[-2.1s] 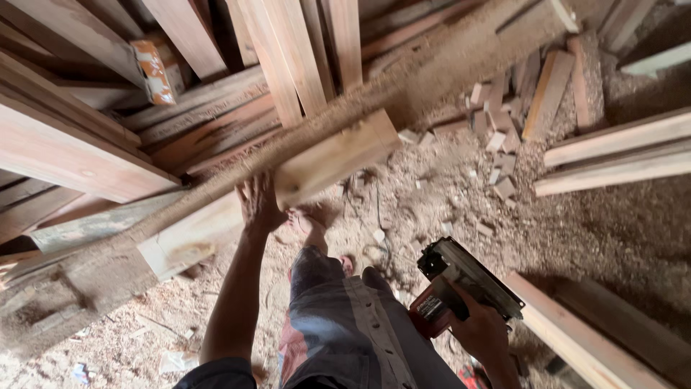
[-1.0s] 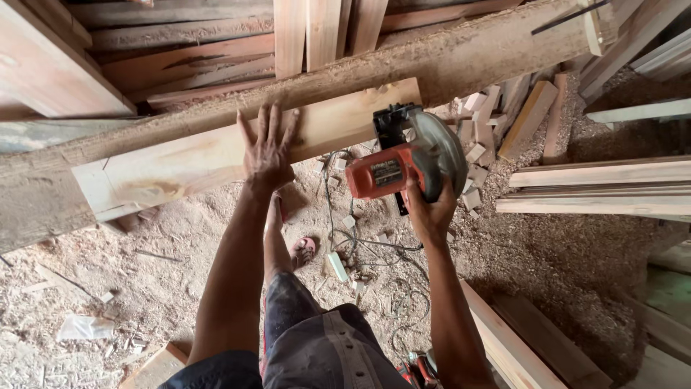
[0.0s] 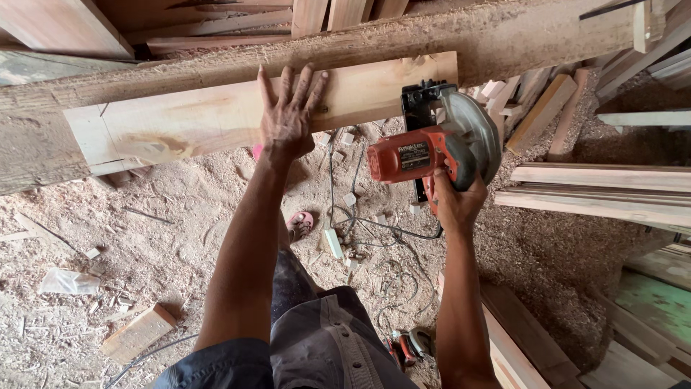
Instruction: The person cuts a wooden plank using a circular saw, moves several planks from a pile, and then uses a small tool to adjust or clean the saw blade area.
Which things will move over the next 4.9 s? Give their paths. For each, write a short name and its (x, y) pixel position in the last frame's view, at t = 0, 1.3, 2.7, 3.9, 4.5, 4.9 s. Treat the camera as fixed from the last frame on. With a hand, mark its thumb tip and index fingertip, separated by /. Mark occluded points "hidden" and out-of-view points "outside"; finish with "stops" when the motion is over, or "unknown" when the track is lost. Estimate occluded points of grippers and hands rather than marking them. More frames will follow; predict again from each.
red and grey circular saw: (439, 146) (437, 140) (445, 208) (441, 208) (464, 214) (468, 225)
pale knotted wooden plank: (262, 111) (265, 107) (228, 78) (182, 82) (205, 107) (226, 65)
left hand: (306, 117)/(324, 72) (310, 117)/(326, 72) (425, 75)/(446, 51) (164, 118)/(128, 109) (236, 123)/(253, 132) (310, 96)/(296, 92)
right hand: (439, 170)/(443, 160) (436, 166)/(439, 166) (433, 231)/(448, 223) (437, 229)/(449, 216) (461, 236)/(469, 225) (464, 244)/(476, 232)

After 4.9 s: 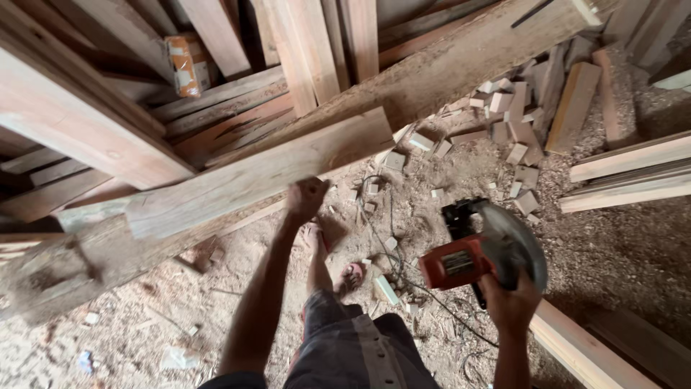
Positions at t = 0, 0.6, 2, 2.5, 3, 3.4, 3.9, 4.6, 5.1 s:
red and grey circular saw: (485, 254) (426, 211) (393, 172) (388, 171) (389, 171) (389, 173) (403, 180) (445, 272) (452, 302)
pale knotted wooden plank: (265, 175) (277, 181) (279, 183) (276, 183) (275, 183) (277, 183) (279, 182) (265, 179) (243, 185)
left hand: (326, 179)/(318, 178) (302, 194)/(287, 145) (315, 191)/(297, 141) (315, 192)/(297, 144) (318, 191)/(299, 141) (319, 188)/(300, 142) (316, 191)/(299, 142) (294, 179)/(278, 139) (392, 137)/(396, 129)
right hand: (486, 273)/(494, 259) (428, 231)/(434, 223) (400, 193)/(401, 182) (394, 192)/(394, 185) (399, 195)/(400, 192) (398, 195)/(398, 185) (403, 208)/(403, 205) (441, 302)/(454, 286) (420, 320)/(433, 294)

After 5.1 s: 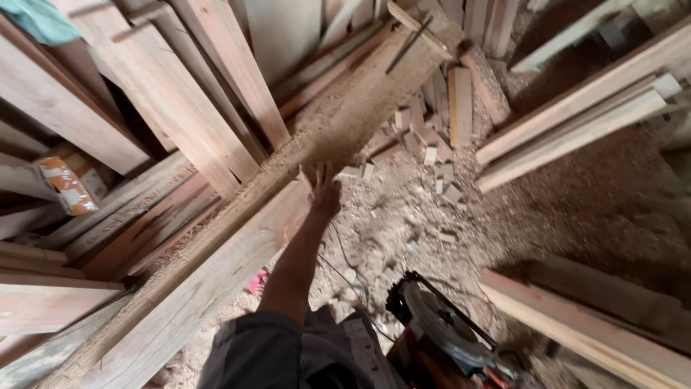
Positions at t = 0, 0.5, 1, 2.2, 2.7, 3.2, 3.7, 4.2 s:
red and grey circular saw: (445, 335) (434, 314) (419, 260) (388, 262) (389, 274) (390, 288) (421, 343) (429, 362)
pale knotted wooden plank: (205, 294) (231, 295) (226, 286) (192, 297) stops
whitish wooden plank with pencil marks: (65, 103) (65, 103) (65, 103) outside outside (128, 136) (186, 291) (193, 324)
left hand: (337, 190)/(338, 182) (278, 271)/(247, 232) (255, 294)/(220, 259) (40, 142)/(41, 135) outside (157, 180)/(139, 173) (215, 232)/(192, 249) (231, 309)/(200, 255)
right hand: (423, 363)/(426, 333) (412, 363)/(410, 323) (406, 313)/(391, 267) (359, 269)/(363, 229) unknown

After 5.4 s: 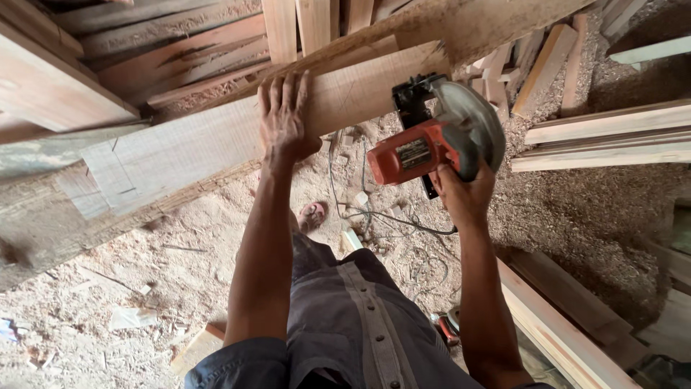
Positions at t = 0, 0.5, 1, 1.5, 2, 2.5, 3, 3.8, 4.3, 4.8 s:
red and grey circular saw: (439, 137) (437, 135) (433, 133) (432, 133) (432, 130) (428, 141) (464, 233) (499, 280) (483, 247) (487, 243)
whitish wooden plank with pencil marks: (265, 128) (268, 127) (268, 126) (267, 127) (269, 128) (269, 129) (265, 111) (309, 120) (288, 141) (135, 29)
left hand: (310, 138)/(302, 69) (320, 137)/(305, 72) (316, 135)/(305, 70) (313, 138)/(305, 72) (319, 132)/(308, 73) (305, 137)/(305, 71) (321, 117)/(305, 51) (361, 61)/(334, 6) (271, 179)/(263, 120) (165, 72)/(168, 50)
right hand: (438, 164)/(440, 156) (440, 162)/(439, 154) (438, 160)/(439, 149) (437, 162)/(441, 158) (436, 161)/(435, 159) (423, 174)/(423, 168) (455, 257)/(469, 240) (455, 306)/(472, 273) (444, 286)/(459, 256) (451, 277)/(462, 249)

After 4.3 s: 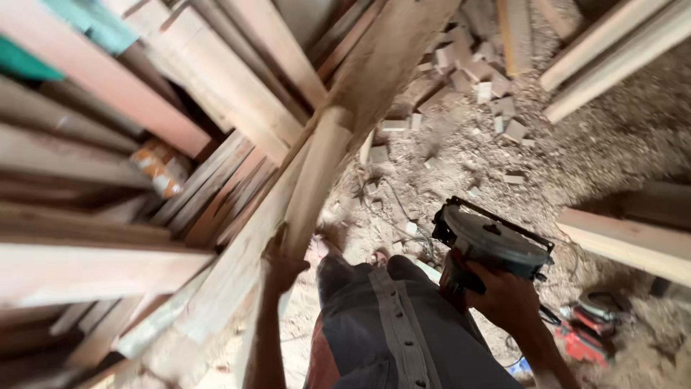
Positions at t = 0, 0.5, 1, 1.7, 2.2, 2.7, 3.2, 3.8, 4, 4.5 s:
red and grey circular saw: (488, 246) (481, 244) (482, 250) (443, 210) (398, 158) (397, 157) (392, 155) (392, 152) (394, 150) (394, 143)
whitish wooden plank with pencil marks: (297, 232) (172, 231) (263, 219) (283, 214) (287, 204) stops
left hand: (303, 262)/(280, 224) (197, 240)/(199, 222) (275, 225)/(293, 227) (311, 212)/(288, 173) (315, 196)/(302, 157) (304, 186)/(305, 152) (307, 181)/(305, 152) (321, 188)/(304, 153) (319, 190)/(305, 151) (324, 195)/(305, 154)
right hand: (468, 295)/(470, 263) (465, 286)/(463, 258) (466, 283)/(469, 256) (448, 233)/(458, 217) (405, 177)/(405, 167) (407, 172)/(408, 164) (406, 174)/(402, 165) (407, 171)/(404, 163) (408, 167)/(408, 161) (412, 171)/(408, 168)

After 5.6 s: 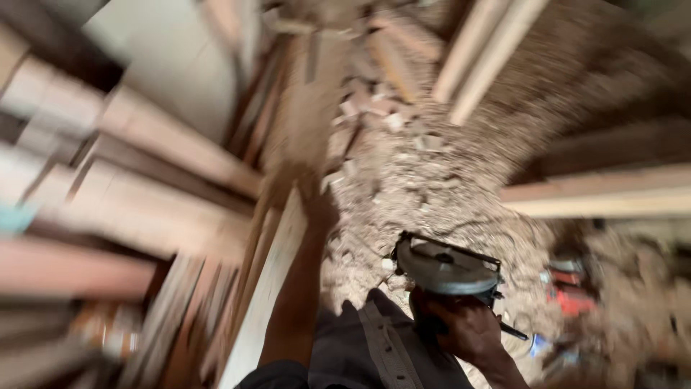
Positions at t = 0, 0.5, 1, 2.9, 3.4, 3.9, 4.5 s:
red and grey circular saw: (445, 276) (471, 296) (445, 283) hidden hidden hidden (444, 313)
whitish wooden plank with pencil marks: (265, 303) (265, 303) (235, 311) (267, 279) stops
reddish wooden plank: (70, 270) (70, 270) (70, 270) outside outside (115, 221) (198, 327)
left hand: (336, 201)/(327, 185) (234, 220)/(193, 226) (270, 322)/(218, 297) (1, 237)/outside outside (138, 257)/(121, 251) (203, 296)/(193, 309)
right hand: (439, 328)/(426, 300) (447, 347)/(446, 308) (434, 333)/(432, 300) unknown

